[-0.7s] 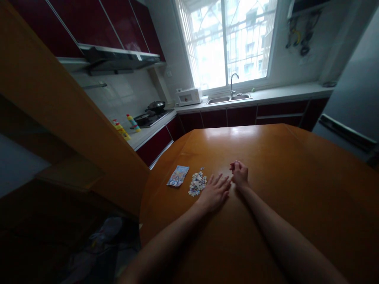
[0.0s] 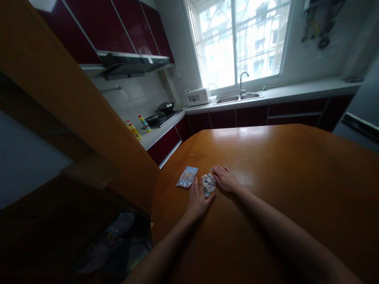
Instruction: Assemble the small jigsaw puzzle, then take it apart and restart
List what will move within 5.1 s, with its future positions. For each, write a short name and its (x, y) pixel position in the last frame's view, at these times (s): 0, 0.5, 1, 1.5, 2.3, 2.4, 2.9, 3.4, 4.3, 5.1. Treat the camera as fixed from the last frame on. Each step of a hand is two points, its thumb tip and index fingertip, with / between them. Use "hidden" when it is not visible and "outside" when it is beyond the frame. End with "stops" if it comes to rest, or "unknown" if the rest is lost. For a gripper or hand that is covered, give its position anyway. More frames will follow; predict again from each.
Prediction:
puzzle reference picture sheet: (187, 177) (187, 177) (187, 177) (187, 177) (187, 177) (187, 177) (196, 173) (252, 195) (309, 188) (324, 180)
pile of small jigsaw pieces: (208, 185) (210, 181) (207, 180) (204, 178) (204, 178) (204, 178) (204, 178) (204, 178) (264, 207) (267, 216)
left hand: (213, 194)/(201, 178) (219, 184)/(212, 171) (211, 175)/(211, 170) (240, 197)/(239, 184) (214, 187)/(218, 174) (202, 187)/(205, 173) (194, 184)/(197, 182) (226, 186)/(227, 182) (267, 204)/(267, 193) (271, 217)/(279, 210)
right hand: (214, 177)/(211, 171) (228, 167)/(225, 165) (265, 194)/(261, 192) (254, 195)/(253, 185) (258, 197)/(258, 185) (259, 197)/(258, 185) (248, 205)/(239, 199) (260, 191)/(253, 197) (318, 189)/(310, 183) (333, 184)/(334, 182)

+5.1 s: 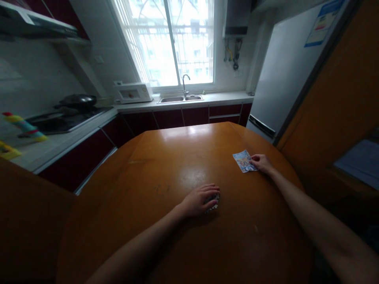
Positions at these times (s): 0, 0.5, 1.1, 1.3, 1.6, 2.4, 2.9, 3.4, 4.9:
pile of small jigsaw pieces: (214, 202) (207, 202) stops
left hand: (217, 202)/(222, 193) (205, 189)/(208, 183) (201, 198)/(202, 193) (203, 200)/(206, 195) (203, 201)/(204, 198) (191, 194)/(190, 197) (194, 202)/(195, 202) (201, 207)/(206, 203) (196, 214)/(196, 212)
right hand: (249, 162)/(249, 160) (243, 163)/(239, 161) (211, 185)/(208, 185) (209, 198)/(207, 196) (211, 200)/(208, 198) (225, 201)/(225, 202) (211, 208)/(211, 208) (212, 210)/(208, 209) (223, 210)/(223, 215)

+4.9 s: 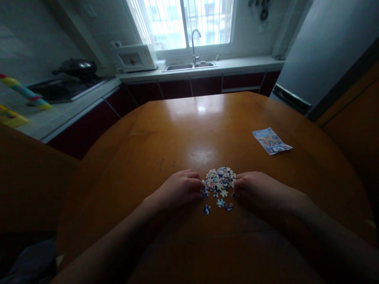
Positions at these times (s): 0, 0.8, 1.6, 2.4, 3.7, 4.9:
left hand: (204, 195)/(205, 193) (194, 196)/(193, 196) (201, 195)/(201, 195) (205, 194)/(201, 192) (205, 188)/(203, 186) (212, 189)/(216, 184)
right hand: (239, 195)/(240, 201) (235, 189)/(239, 195) (233, 192)/(235, 198) (222, 187)/(222, 192) (237, 180)/(242, 185) (221, 189)/(213, 187)

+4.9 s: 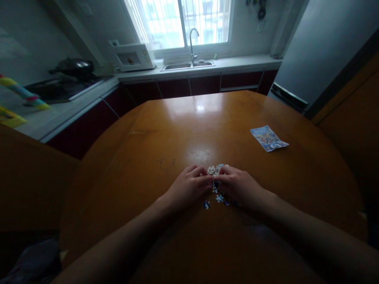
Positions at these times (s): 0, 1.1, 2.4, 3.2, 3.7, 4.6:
left hand: (211, 186)/(215, 181) (210, 189)/(212, 191) (186, 171)/(187, 175) (207, 183)/(213, 178) (206, 183)/(210, 169) (205, 181)/(210, 167)
right hand: (220, 185)/(213, 183) (228, 192)/(224, 197) (214, 199)/(205, 196) (224, 173)/(218, 172) (222, 175)/(215, 176) (221, 180)/(214, 176)

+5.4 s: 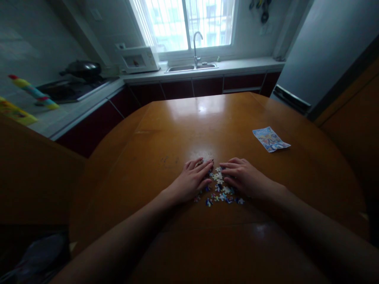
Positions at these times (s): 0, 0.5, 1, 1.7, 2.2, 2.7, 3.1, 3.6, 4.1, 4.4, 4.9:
left hand: (211, 180)/(215, 164) (209, 175)/(214, 166) (209, 175)/(211, 175) (209, 175)/(212, 172) (210, 179)/(214, 174) (209, 174)/(212, 171) (211, 182)/(216, 179) (211, 183)/(217, 172) (213, 186)/(221, 179) (215, 187)/(222, 178) (213, 183)/(219, 179)
right hand: (225, 179)/(219, 178) (225, 179)/(218, 178) (224, 179)/(218, 177) (223, 180)/(218, 180) (222, 180)/(217, 178) (222, 180)/(216, 177) (223, 180)/(216, 177) (222, 182)/(218, 179) (223, 184)/(217, 180) (228, 174)/(221, 172) (229, 170)/(225, 172)

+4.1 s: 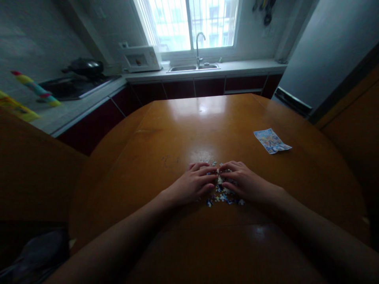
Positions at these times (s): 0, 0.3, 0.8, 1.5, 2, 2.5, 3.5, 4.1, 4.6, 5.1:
left hand: (213, 187)/(221, 179) (215, 188)/(222, 179) (213, 183)/(219, 180) (212, 180)/(218, 178) (207, 173)/(212, 175) stops
right hand: (223, 184)/(217, 181) (228, 174)/(222, 173) (230, 171)/(225, 173) (231, 166)/(226, 162) (229, 170)/(226, 170) (245, 163)/(245, 165) (237, 169)/(236, 173) (236, 163)/(237, 165) (237, 171)/(238, 173) (246, 170)/(244, 175)

